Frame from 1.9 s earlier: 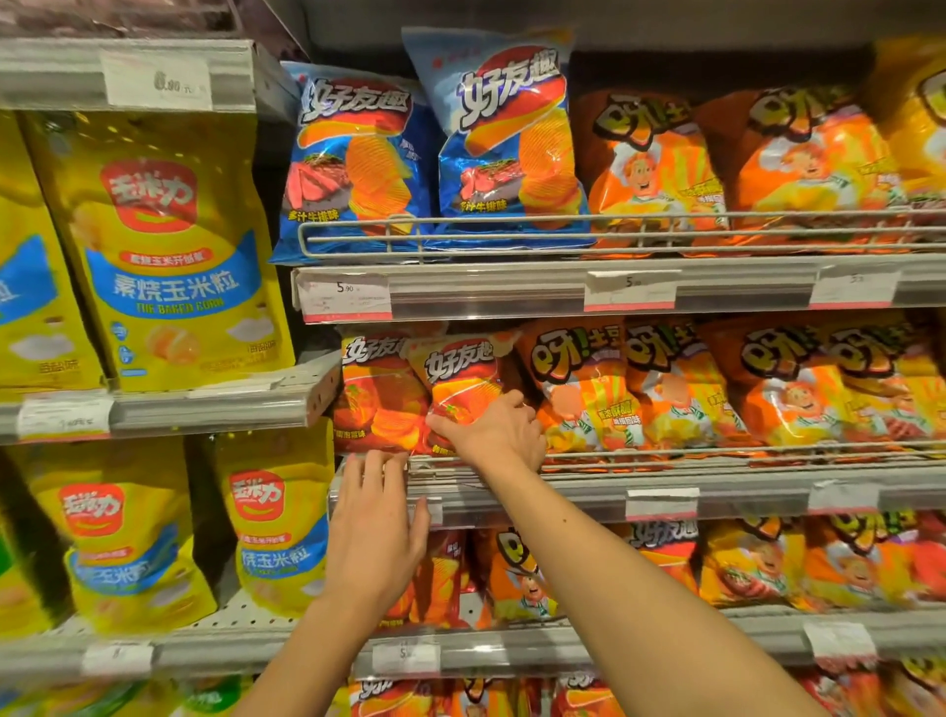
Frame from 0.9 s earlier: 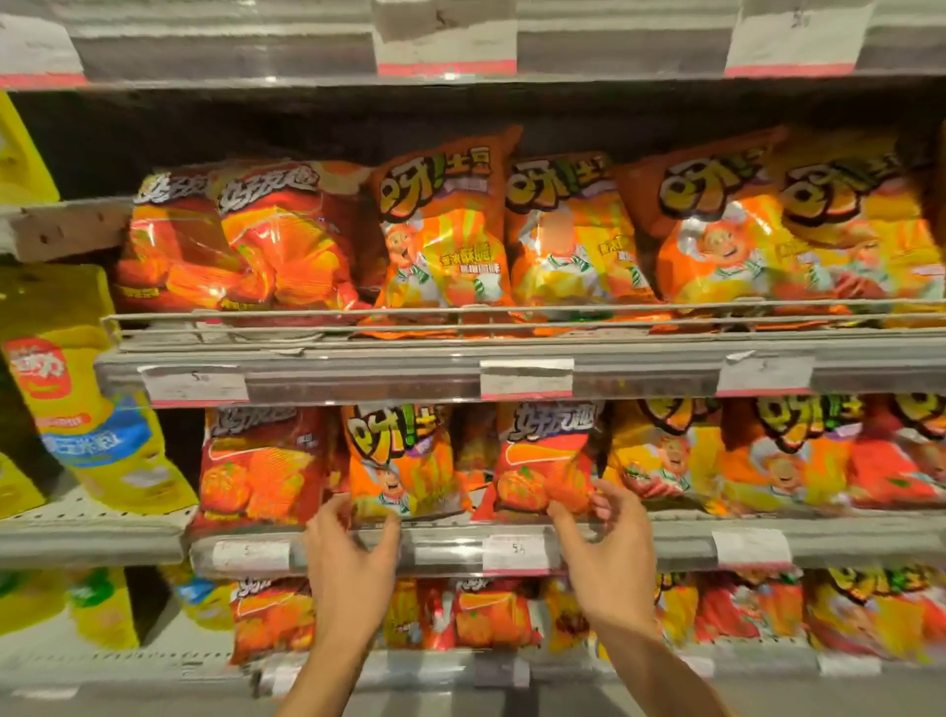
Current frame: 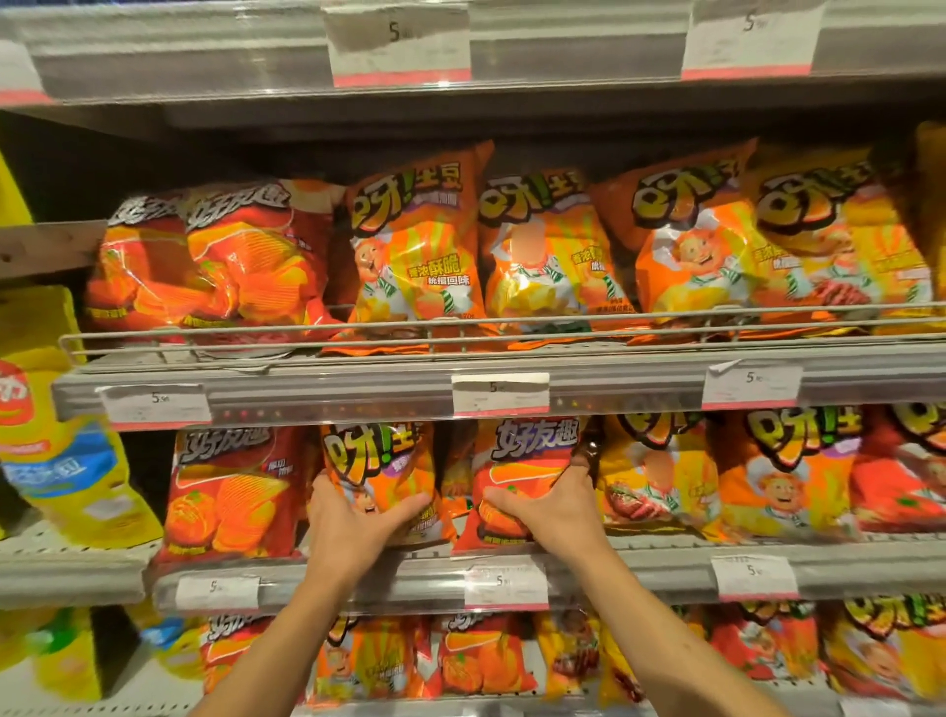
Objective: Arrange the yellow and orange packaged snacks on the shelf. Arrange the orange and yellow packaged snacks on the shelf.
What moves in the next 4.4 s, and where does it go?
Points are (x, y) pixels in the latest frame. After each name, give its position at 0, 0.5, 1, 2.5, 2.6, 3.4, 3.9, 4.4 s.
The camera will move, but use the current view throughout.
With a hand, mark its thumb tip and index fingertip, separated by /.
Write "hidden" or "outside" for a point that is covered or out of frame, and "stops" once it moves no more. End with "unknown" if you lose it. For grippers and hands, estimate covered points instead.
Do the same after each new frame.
orange potato stick bag with cartoon chef: (383, 480) (365, 480) (336, 529) (513, 472) (509, 474) (519, 481) stops
red ridged potato chip bag: (523, 482) (517, 480) (492, 482) (668, 587) (659, 589) (383, 503) (367, 484) (374, 483)
left hand: (432, 498)/(359, 479) (412, 475)/(331, 461) (375, 562)/(304, 550) (572, 494)/(494, 487) (570, 500)/(492, 482) (288, 609)/(291, 571) (302, 612)/(300, 569) (322, 619)/(304, 574)
right hand: (480, 488)/(553, 458) (490, 480)/(561, 467) (468, 470)/(526, 459) (634, 609)/(697, 580) (624, 616)/(687, 583) (352, 504)/(433, 475) (334, 487)/(417, 468) (327, 518)/(436, 469)

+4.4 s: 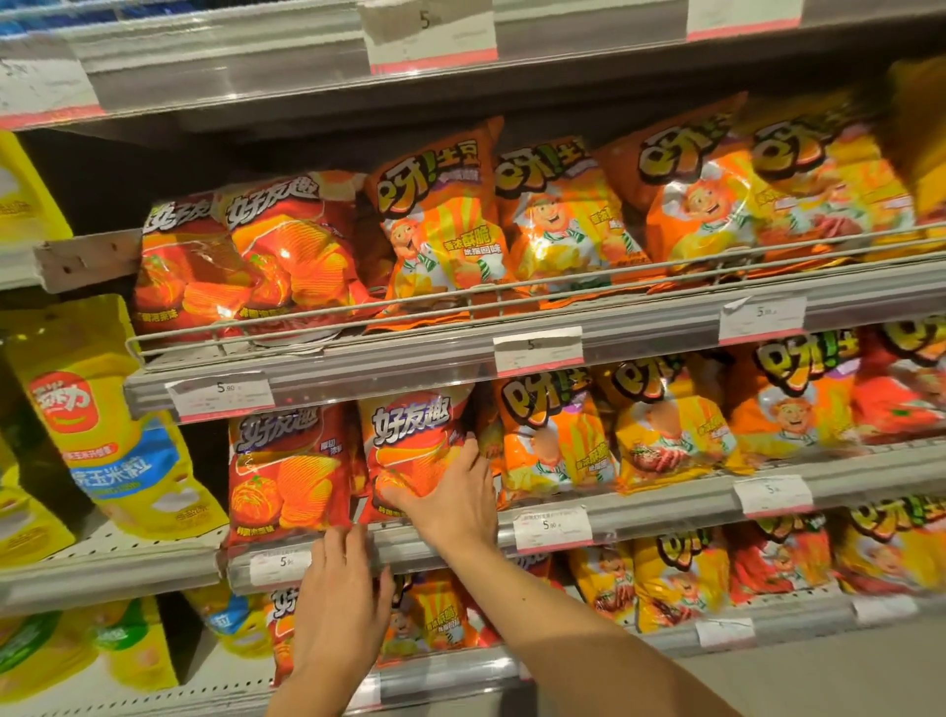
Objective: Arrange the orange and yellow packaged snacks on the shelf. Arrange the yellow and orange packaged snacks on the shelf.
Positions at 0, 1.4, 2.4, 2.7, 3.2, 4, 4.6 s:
yellow potato stick bag with cartoon chef: (668, 421) (681, 408) (703, 411) (731, 403) (806, 393) (814, 393) (830, 393)
orange potato stick bag with cartoon chef: (792, 396) (792, 396) (811, 390) (841, 394) outside outside (907, 448)
left hand: (390, 576)/(367, 539) (722, 417)/(634, 402) (734, 412)/(640, 401) (762, 408)/(665, 393) (833, 409)/(752, 402) (859, 411)/(760, 405) (810, 442)/(733, 437)
right hand: (383, 485)/(473, 433) (795, 426)/(857, 371) (793, 403)/(842, 370) (832, 412)/(875, 361) outside outside (938, 485)/(941, 429)

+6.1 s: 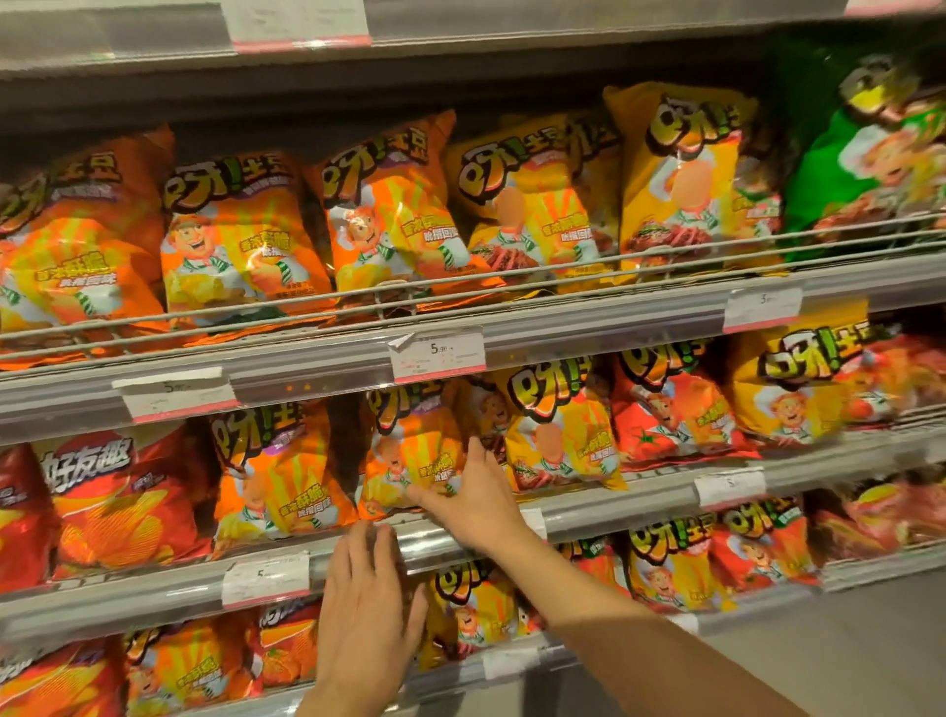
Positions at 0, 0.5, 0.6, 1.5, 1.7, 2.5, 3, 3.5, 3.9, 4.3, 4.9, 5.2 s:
red tomato potato stick bag: (673, 407) (673, 407) (673, 407) (675, 400) (687, 400) (722, 389) (793, 399) (789, 376) (787, 378) (795, 378) stops
yellow potato stick bag with cartoon chef: (795, 377) (795, 377) (795, 377) (784, 378) (787, 377) (914, 423) outside outside outside (936, 516) (677, 437) (658, 408)
left hand: (429, 591)/(393, 532) (607, 499)/(593, 473) (650, 486)/(631, 457) (714, 399)/(639, 425) (723, 398)/(671, 426) (786, 386)/(677, 381) (861, 412)/(724, 389) (844, 396)/(753, 393) (853, 404)/(754, 398) (747, 455)/(720, 437) (550, 526)/(545, 491) (545, 527)/(547, 491)
right hand: (400, 483)/(473, 428) (671, 474)/(674, 466) (723, 460)/(732, 458) (766, 402)/(793, 364) (777, 397)/(782, 370) (896, 444)/(903, 430) (928, 518)/(938, 488) outside outside (932, 580)/(923, 507) (664, 440)/(701, 421) (643, 397)/(692, 379)

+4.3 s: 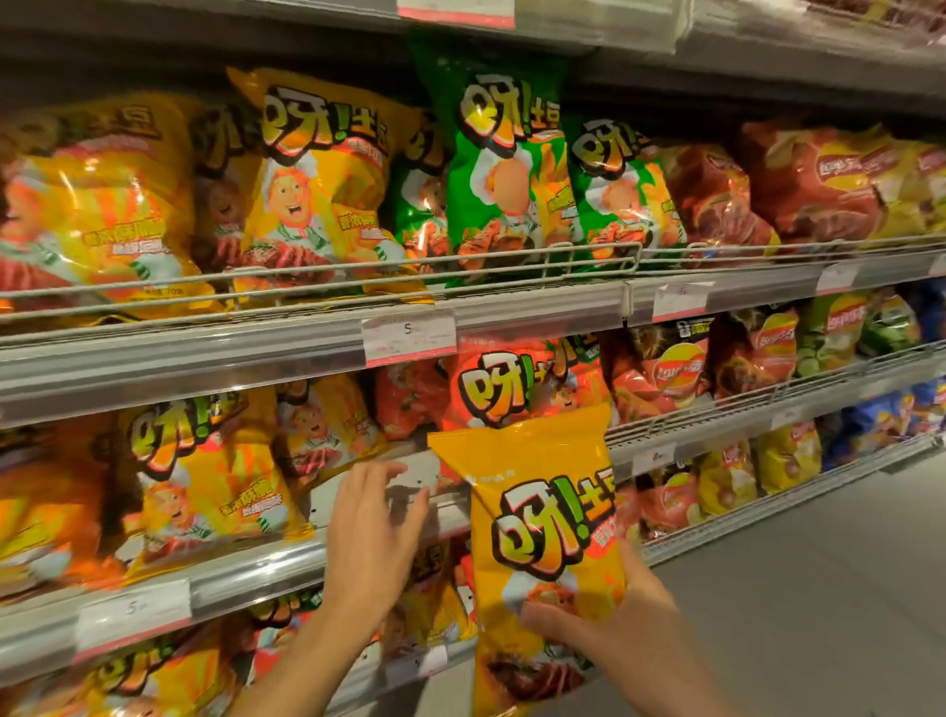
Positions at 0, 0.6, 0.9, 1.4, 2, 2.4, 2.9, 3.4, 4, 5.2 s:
yellow potato stick bag with cartoon chef: (542, 559) (349, 479) (347, 444) (344, 448) (346, 445) stops
red tomato potato stick bag: hidden hidden hidden hidden (300, 637) (300, 637) (300, 637) (298, 628) (308, 621) (422, 579)
yellow potato stick bag with cartoon chef: (415, 600) (415, 600) (415, 600) (415, 600) (415, 600) (415, 600) (415, 600) (415, 600) (412, 588) (569, 669)
left hand: (430, 492)/(408, 474) (218, 593)/(214, 551) (213, 594)/(218, 550) (219, 573)/(221, 554) (252, 616)/(244, 584) (296, 669)/(285, 649) (309, 688)/(298, 689) (308, 650)/(271, 637) (337, 634)/(306, 632) (439, 612)/(399, 574)
right hand: (517, 635)/(559, 542) (322, 487)/(400, 454) (316, 434)/(407, 406) (313, 451)/(404, 414) (341, 493)/(400, 436) (427, 590)/(445, 562) (458, 637)/(481, 624) (422, 627)/(455, 585) (391, 627)/(426, 583) outside/(567, 664)

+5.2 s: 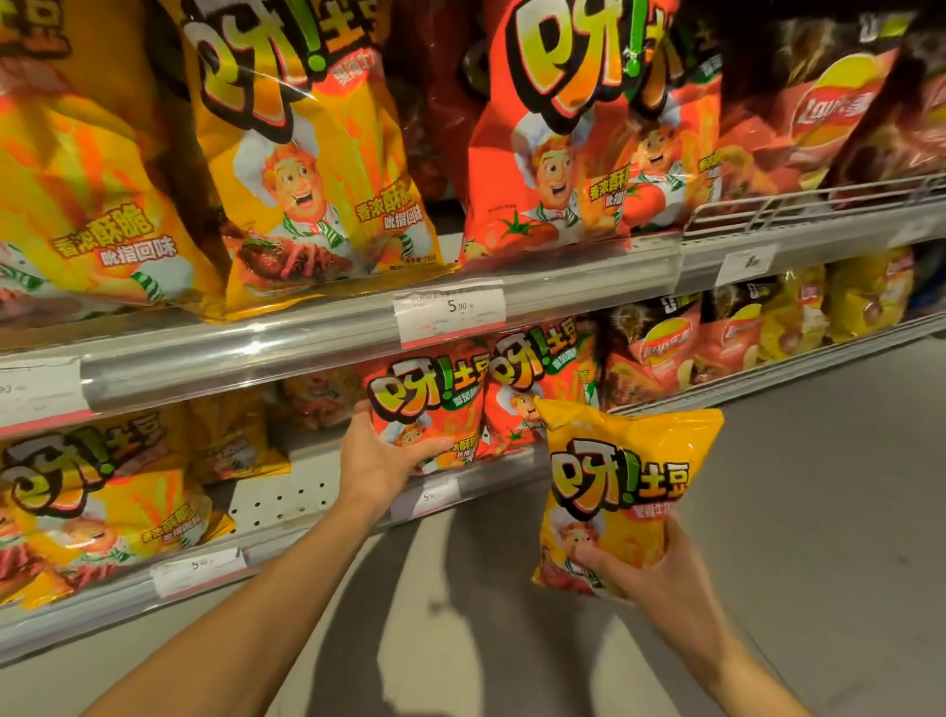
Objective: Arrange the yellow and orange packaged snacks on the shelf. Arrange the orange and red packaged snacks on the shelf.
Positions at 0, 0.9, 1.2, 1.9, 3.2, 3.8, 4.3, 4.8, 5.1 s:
yellow potato stick bag with cartoon chef: (618, 500) (505, 514) (339, 514) (283, 449) stops
left hand: (452, 441)/(401, 402) (415, 486)/(371, 447) (208, 552)/(203, 540) (183, 609)/(194, 536) outside outside outside outside outside
right hand: (576, 560)/(609, 497) (478, 593)/(521, 499) (324, 609)/(371, 505) (249, 488)/(310, 445) outside outside outside outside outside

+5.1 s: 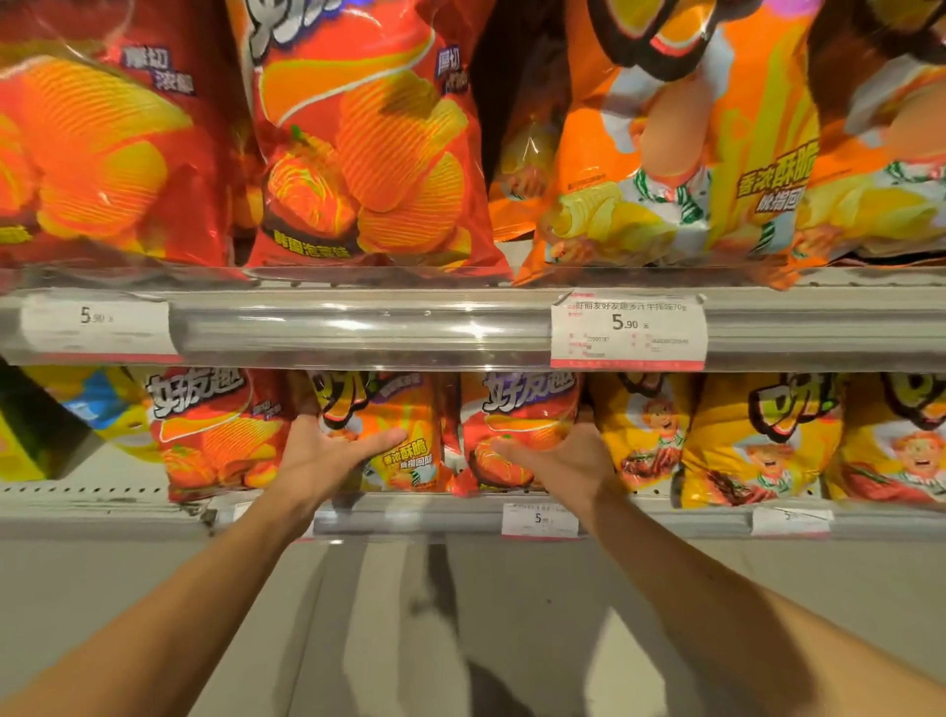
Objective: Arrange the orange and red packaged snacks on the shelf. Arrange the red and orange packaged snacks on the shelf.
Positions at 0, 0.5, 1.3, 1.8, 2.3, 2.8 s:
orange potato stick bag with cartoon chef: (378, 430) (397, 427) (549, 431) (513, 425) (548, 431) (548, 431)
red ridged potato chip bag: (517, 430) (555, 446) (733, 497) (639, 508) (391, 443) (380, 428)
left hand: (408, 436)/(366, 443) (429, 433)/(366, 394) (573, 439)/(520, 394) (531, 475)/(486, 424) (329, 576)/(315, 495) (271, 563)/(305, 506)
right hand: (490, 445)/(542, 445) (528, 463)/(583, 426) (686, 548)/(730, 489) (601, 578)/(640, 500) (355, 469)/(432, 427) (339, 440)/(425, 414)

